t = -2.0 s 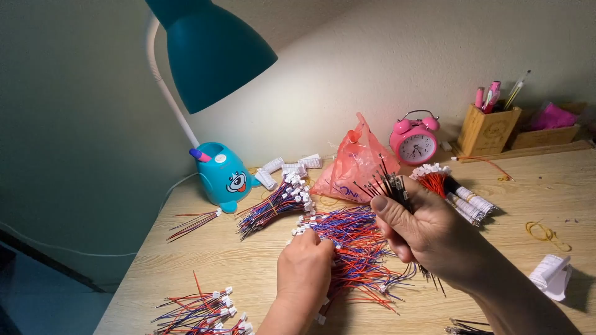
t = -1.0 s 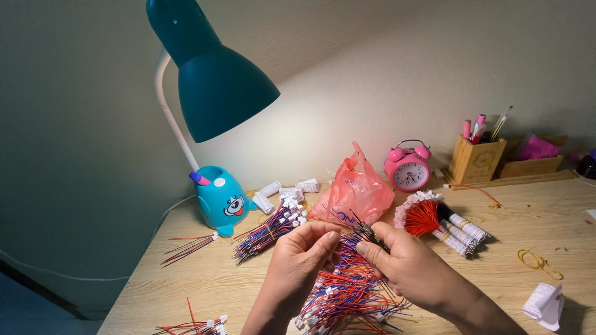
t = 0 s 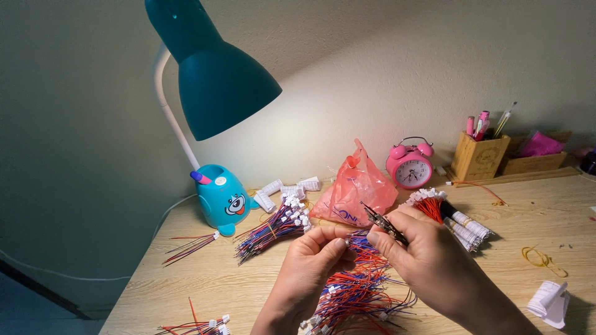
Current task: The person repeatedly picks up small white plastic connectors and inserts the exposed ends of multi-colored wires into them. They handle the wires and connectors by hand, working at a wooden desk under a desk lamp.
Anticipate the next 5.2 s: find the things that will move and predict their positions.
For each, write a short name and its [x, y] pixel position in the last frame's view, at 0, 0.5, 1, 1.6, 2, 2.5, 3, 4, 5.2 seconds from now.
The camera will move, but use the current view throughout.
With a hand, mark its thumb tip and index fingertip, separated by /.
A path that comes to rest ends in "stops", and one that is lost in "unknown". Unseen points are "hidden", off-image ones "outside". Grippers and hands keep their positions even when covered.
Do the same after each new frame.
bundle of black wires: [397, 235] [391, 236] [389, 237] [389, 236] [388, 236] [385, 238] [430, 212] [407, 222] [410, 218]
white connector with red and blue wires: [349, 242] [349, 240] [349, 240] [351, 241] [355, 242] [355, 240] [282, 258] outside outside
left hand: [344, 241]/[350, 237] [344, 242]/[348, 233] [344, 242]/[346, 233] [349, 242]/[348, 234] [353, 242]/[355, 237] [350, 240]/[353, 237] [275, 255]/[286, 250] [304, 319]/[306, 315] [357, 285]/[351, 279]
right hand: [371, 235]/[389, 248] [370, 239]/[388, 257] [371, 240]/[392, 252] [372, 240]/[397, 255] [369, 242]/[392, 256] [363, 241]/[380, 256] [404, 198]/[393, 218] [385, 209]/[393, 232] [388, 207]/[397, 227]

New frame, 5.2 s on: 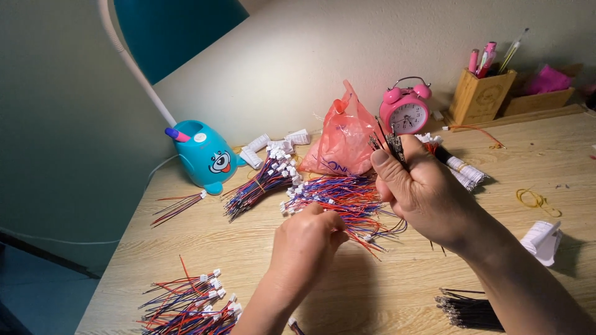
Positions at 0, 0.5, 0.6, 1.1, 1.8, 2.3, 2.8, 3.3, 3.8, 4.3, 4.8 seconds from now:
bundle of black wires: [400, 163] [407, 158] [406, 157] [404, 172] [377, 184] [377, 184] [420, 154] [387, 180] [389, 173] [403, 171] [399, 177]
white connector with red and blue wires: hidden hidden hidden [345, 177] [342, 182] [343, 183] [321, 164] [318, 168] [341, 184] [335, 180] [332, 182]
left hand: [346, 235]/[340, 230] [367, 234]/[366, 236] [368, 233]/[369, 234] [337, 176]/[343, 173] [334, 182]/[337, 184] [335, 182]/[338, 185] [312, 175]/[319, 157] [316, 171]/[316, 155] [334, 186]/[338, 174] [328, 181]/[333, 169] [326, 182]/[326, 167]
right hand: [376, 152]/[386, 173] [386, 149]/[393, 172] [386, 148]/[395, 172] [374, 164]/[380, 182] [351, 183]/[354, 194] [348, 189]/[350, 188] [392, 145]/[386, 160] [358, 174]/[338, 176] [361, 178]/[369, 190] [373, 157]/[354, 189] [371, 169]/[376, 191]

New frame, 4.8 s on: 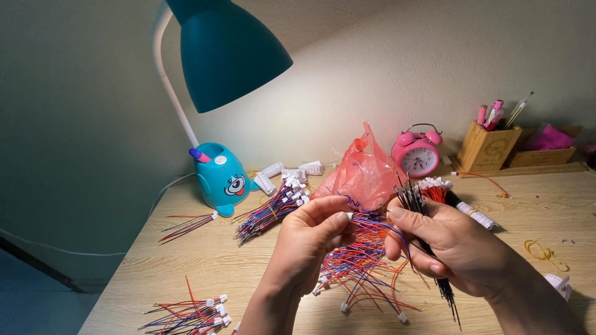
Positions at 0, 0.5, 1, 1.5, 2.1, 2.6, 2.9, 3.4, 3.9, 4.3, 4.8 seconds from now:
bundle of black wires: [419, 219] [454, 206] [441, 210] [437, 214] [451, 209] [412, 216] [400, 224] [395, 226] [379, 227] [380, 224] [385, 223]
white connector with red and blue wires: [353, 217] [306, 310] outside hidden hidden hidden hidden hidden hidden hidden hidden
white connector with red and blue wires: [402, 316] [402, 316] [402, 316] [402, 316] [374, 259] [350, 213] [352, 220] stops
left hand: [348, 216]/[347, 201] [294, 307]/[309, 293] outside outside/[385, 321] [425, 278]/[423, 275] [344, 209]/[349, 207] [346, 219]/[351, 216] [348, 219]/[351, 225] [346, 218]/[351, 226] [347, 219]/[353, 215] [346, 217]/[352, 214]
right hand: [392, 208]/[396, 230] [418, 187]/[421, 206] [407, 201]/[414, 220] [402, 208]/[410, 224] [413, 200]/[422, 224] [383, 220]/[388, 231] [372, 224]/[373, 236] [374, 229]/[381, 239] [373, 234]/[374, 225] [371, 231]/[374, 226] [370, 227]/[379, 233]

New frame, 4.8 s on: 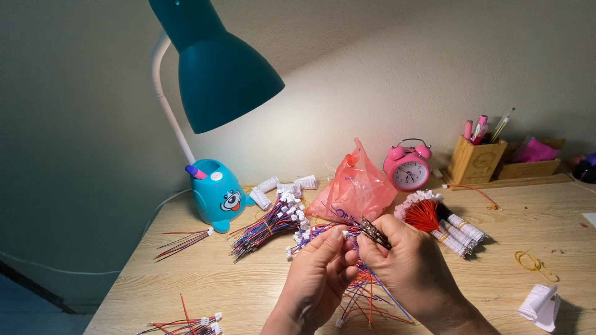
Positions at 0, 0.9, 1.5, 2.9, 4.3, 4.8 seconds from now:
bundle of black wires: [378, 236] [374, 241] [371, 246] [433, 218] [420, 253] [387, 213]
white connector with red and blue wires: [347, 234] [348, 235] [350, 239] [347, 323] outside hidden
left hand: [340, 232]/[346, 228] [341, 231]/[344, 236] [345, 234]/[347, 234] [348, 334]/[336, 325] [311, 225]/[300, 223] [318, 226]/[321, 218]
right hand: [364, 241]/[372, 246] [360, 247]/[368, 246] [357, 249]/[363, 245] [412, 194]/[414, 211] [403, 249]/[395, 253] [364, 210]/[358, 225]

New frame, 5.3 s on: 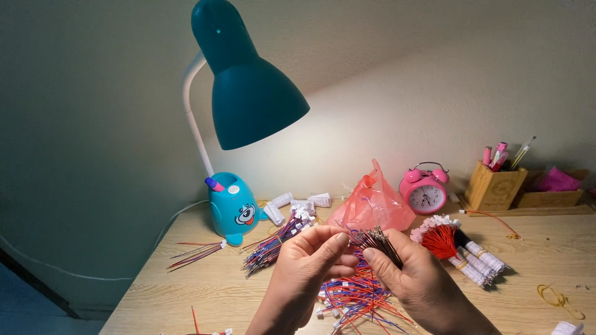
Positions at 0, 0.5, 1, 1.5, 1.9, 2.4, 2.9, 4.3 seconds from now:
bundle of black wires: [386, 250] [408, 241] [412, 251] [390, 253] [392, 250] [386, 256] [386, 255] [455, 252]
white connector with red and blue wires: [350, 238] [354, 245] [357, 257] [355, 249] [354, 248] [358, 251] [363, 252] outside
left hand: [345, 238]/[347, 235] [347, 242]/[351, 240] [352, 255]/[355, 252] [350, 249]/[354, 244] [350, 249]/[353, 242] [353, 251]/[358, 244] [358, 252]/[362, 247] outside
right hand: [366, 253]/[367, 258] [379, 244]/[380, 247] [393, 253]/[395, 237] [374, 261]/[380, 258] [377, 262]/[383, 256] [377, 266]/[386, 261] [368, 265]/[381, 267] [433, 239]/[417, 248]

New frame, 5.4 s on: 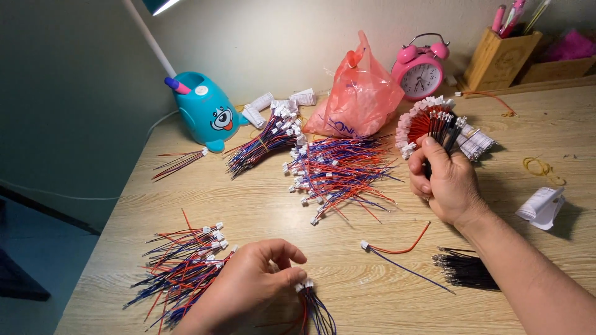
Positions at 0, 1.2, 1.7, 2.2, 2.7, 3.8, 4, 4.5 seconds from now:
bundle of black wires: [440, 144] [387, 117] [403, 108] [397, 113] [433, 85] [392, 116] [392, 116] [397, 115]
white connector with red and blue wires: hidden [345, 110] [341, 110] [342, 112] [339, 124] [348, 123] stops
left hand: [306, 274]/[306, 265] [341, 111]/[346, 112] [334, 110]/[343, 105] [338, 108]/[339, 119] [333, 120]/[346, 110] [343, 124]/[343, 120] [343, 127]/[345, 123] [340, 128]/[337, 118]
right hand: [426, 138]/[419, 154] [363, 125]/[361, 130] [373, 116]/[380, 121] [356, 131]/[359, 122] [408, 93]/[422, 114] [367, 122]/[373, 135] [367, 122]/[376, 136] [369, 123]/[372, 132]

